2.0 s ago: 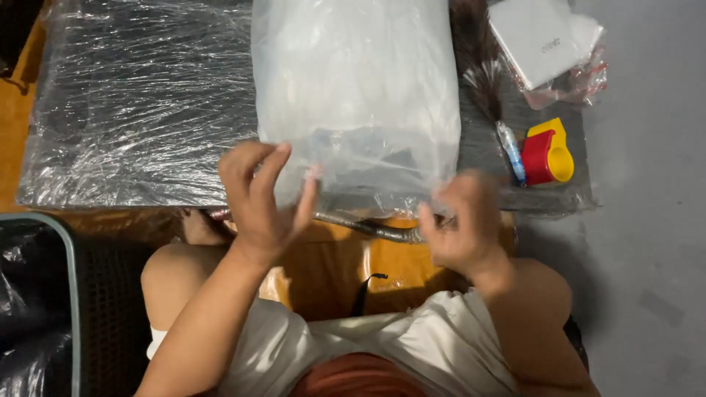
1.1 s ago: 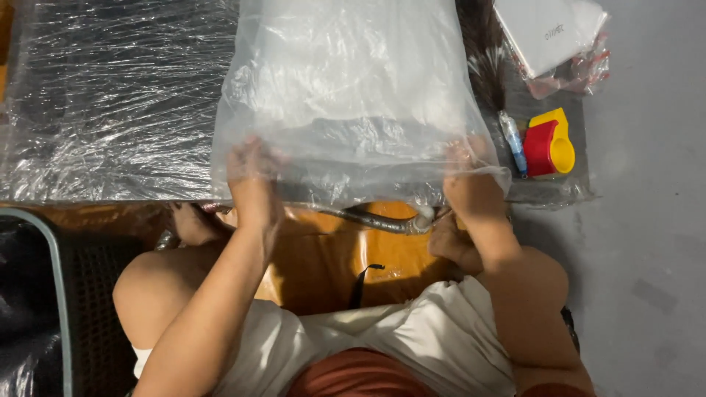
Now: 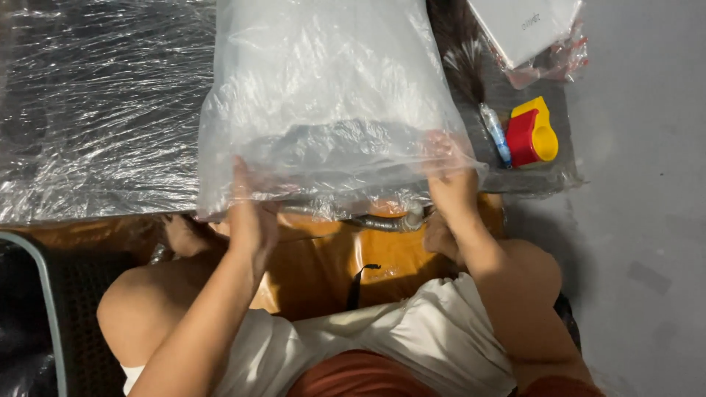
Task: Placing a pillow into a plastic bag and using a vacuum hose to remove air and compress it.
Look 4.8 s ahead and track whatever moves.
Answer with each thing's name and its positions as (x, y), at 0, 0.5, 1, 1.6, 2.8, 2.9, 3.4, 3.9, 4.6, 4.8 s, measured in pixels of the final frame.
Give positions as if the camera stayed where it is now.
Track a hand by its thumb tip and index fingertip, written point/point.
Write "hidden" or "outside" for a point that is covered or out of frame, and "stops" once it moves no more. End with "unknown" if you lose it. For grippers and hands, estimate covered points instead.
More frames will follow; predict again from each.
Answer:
white pillow in clear plastic bag: (329, 97) (305, 102) (305, 101) (307, 108) (304, 103) stops
gray vacuum hose with nozzle: (386, 224) (386, 224) (386, 224) (379, 216) (392, 251) (393, 244) (392, 249) stops
left hand: (243, 159)/(268, 162) (357, 172)/(364, 178) (360, 176)/(367, 183) (368, 178)/(370, 177) (382, 169)/(367, 162) (375, 171)/(369, 167) (379, 182)/(366, 171) (377, 179)/(366, 170) (381, 170)/(375, 170) (383, 180)/(377, 170)
right hand: (422, 161)/(432, 142) (353, 202)/(371, 172) (377, 249)/(388, 250) (393, 226)/(408, 217) (389, 210)/(402, 183) (389, 208)/(406, 182) (386, 205)/(403, 184) (380, 205)/(399, 191) (373, 198)/(391, 194) (372, 198)/(390, 192)

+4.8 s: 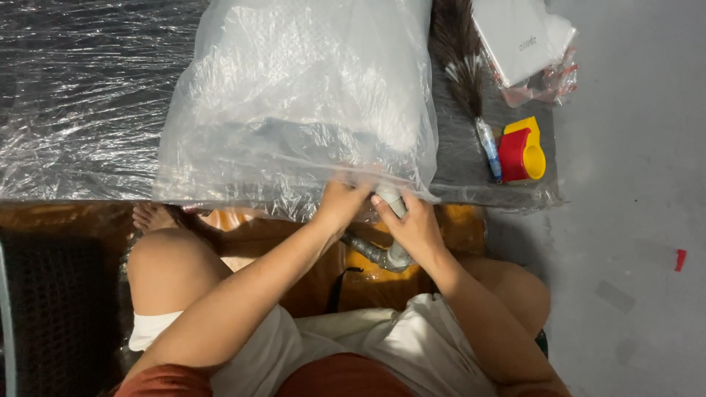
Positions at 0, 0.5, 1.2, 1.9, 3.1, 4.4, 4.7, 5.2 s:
white pillow in clear plastic bag: (306, 97) (306, 94) (305, 91) (304, 91) (307, 94) (300, 87) (305, 92) (301, 84)
gray vacuum hose with nozzle: (382, 258) (381, 251) (390, 257) (389, 265) (395, 248) (388, 245) (384, 248) (381, 234)
left hand: (379, 185)/(373, 174) (392, 177)/(383, 175) (381, 151)/(383, 166) (393, 167)/(379, 170) (369, 187)/(357, 176) (394, 200)/(389, 198) (379, 176)/(365, 179) (378, 163)/(369, 188)
right hand: (367, 202)/(384, 197) (383, 206)/(382, 214) (386, 193)/(389, 223) (387, 197)/(392, 219) (377, 204)/(393, 202) (395, 192)/(412, 160) (397, 179)/(402, 172) (378, 184)/(391, 168)

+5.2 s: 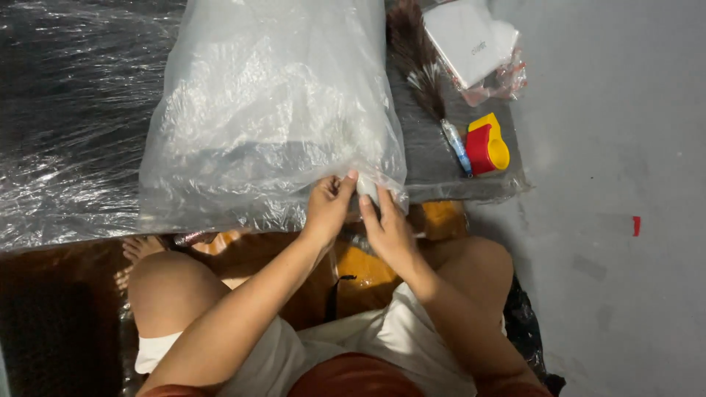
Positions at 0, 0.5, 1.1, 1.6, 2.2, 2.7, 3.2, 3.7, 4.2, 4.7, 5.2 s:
white pillow in clear plastic bag: (276, 107) (277, 114) (276, 115) (276, 115) (279, 115) (284, 116) (285, 118) (285, 117) (291, 119) stops
gray vacuum hose with nozzle: (367, 237) (371, 244) (369, 245) (369, 246) (371, 249) (369, 247) (370, 248) (368, 250) (366, 250) (361, 248) (359, 251)
left hand: (356, 172)/(351, 196) (357, 168)/(355, 183) (359, 184)/(352, 180) (359, 194)/(357, 182) (350, 178)/(345, 179) (281, 178)/(269, 165) (297, 161)/(290, 149) (328, 182)/(322, 185) (354, 214)/(347, 212) (326, 243)/(313, 234) (281, 185)/(264, 176)
right hand: (358, 191)/(369, 175) (378, 189)/(393, 162) (429, 172)/(412, 167) (368, 180)/(369, 169) (361, 194)/(360, 178) (361, 189)/(364, 175) (356, 194)/(358, 182) (353, 191)/(355, 178) (350, 192)/(362, 186) (343, 195)/(353, 179) (347, 193)/(348, 175)

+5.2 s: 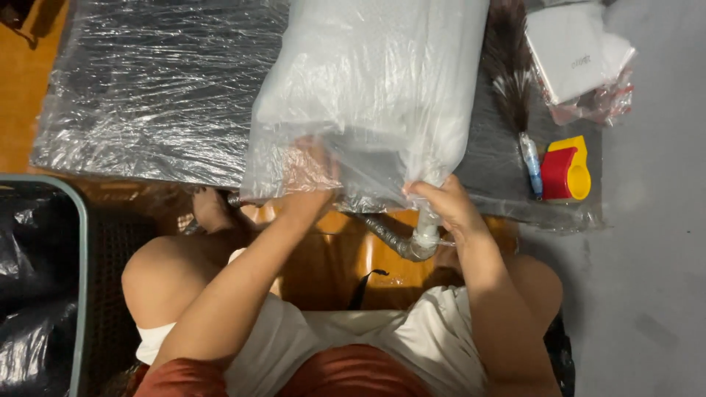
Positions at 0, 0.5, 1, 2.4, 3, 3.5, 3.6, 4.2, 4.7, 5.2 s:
white pillow in clear plastic bag: (370, 96) (372, 91) (375, 93) (387, 76) (390, 73) (389, 69) (390, 69) (389, 65) (390, 65) (395, 59)
gray vacuum hose with nozzle: (405, 247) (409, 246) (410, 252) (399, 256) (395, 250) (393, 245) (392, 244) (384, 244) (372, 259) (370, 262)
left hand: (342, 165)/(327, 153) (344, 194)/(322, 197) (310, 158)/(259, 146) (378, 146)/(364, 158) (390, 171)/(380, 175) (385, 192)/(369, 191) (384, 194)/(368, 191) (357, 145)/(349, 145) (362, 153)/(357, 147) (363, 156)/(357, 150)
right hand: (406, 187)/(411, 169) (409, 189)/(416, 173) (408, 187)/(416, 174) (392, 173)/(405, 167) (381, 166)/(391, 160) (360, 169)/(384, 150) (360, 166)/(385, 151) (358, 155)/(389, 145) (359, 180)/(376, 165) (356, 182)/(367, 180)

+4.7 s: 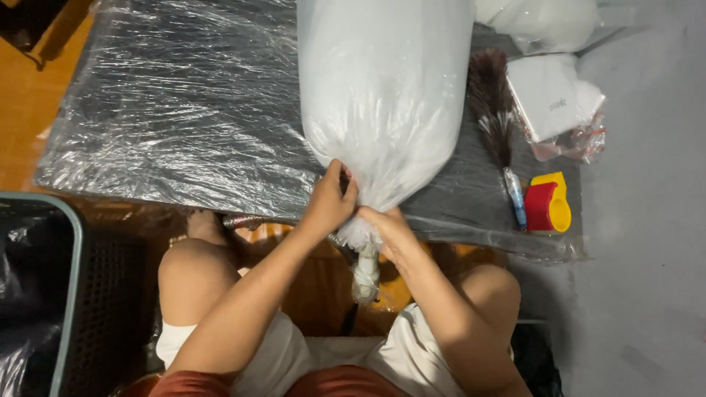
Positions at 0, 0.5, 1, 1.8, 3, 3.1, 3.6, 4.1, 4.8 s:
white pillow in clear plastic bag: (383, 105) (387, 101) (382, 78) (373, 93) (352, 134) (359, 108) (365, 91) (370, 107) (364, 101)
gray vacuum hose with nozzle: (363, 287) (360, 289) (346, 277) (367, 279) (357, 297) (363, 281) (350, 264) (372, 294) (375, 297)
left hand: (355, 184)/(350, 178) (356, 186)/(351, 181) (353, 179)/(344, 175) (137, 275)/(134, 264) outside outside outside (382, 141)/(354, 88) (377, 139)/(352, 91)
right hand: (352, 209)/(368, 195) (349, 210)/(359, 208) (364, 196)/(368, 211) (378, 190)/(374, 190) (365, 199)/(365, 201) (370, 185)/(370, 187) (338, 221)/(357, 198) (338, 245)/(347, 229) (341, 250)/(346, 236)

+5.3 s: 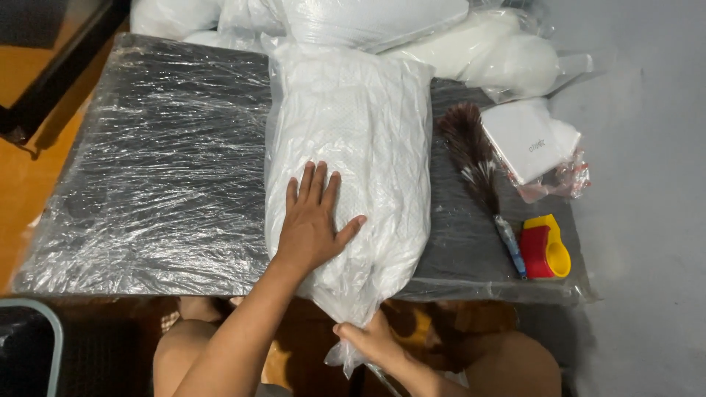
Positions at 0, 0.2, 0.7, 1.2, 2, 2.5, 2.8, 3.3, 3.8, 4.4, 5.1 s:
gray vacuum hose with nozzle: (383, 378) (384, 381) (383, 380) (384, 381) (384, 385) (384, 385) (383, 383) (381, 381) (386, 382) (394, 322) (395, 321)
right hand: (339, 328)/(343, 315) (339, 329)/(342, 320) (339, 328)/(342, 320) (339, 330)/(342, 314) (336, 333)/(343, 313) (337, 333)/(344, 312) (337, 332)/(341, 315) (336, 332)/(343, 312) (335, 330)/(340, 311) (331, 338)/(332, 326) (330, 363)/(338, 363)

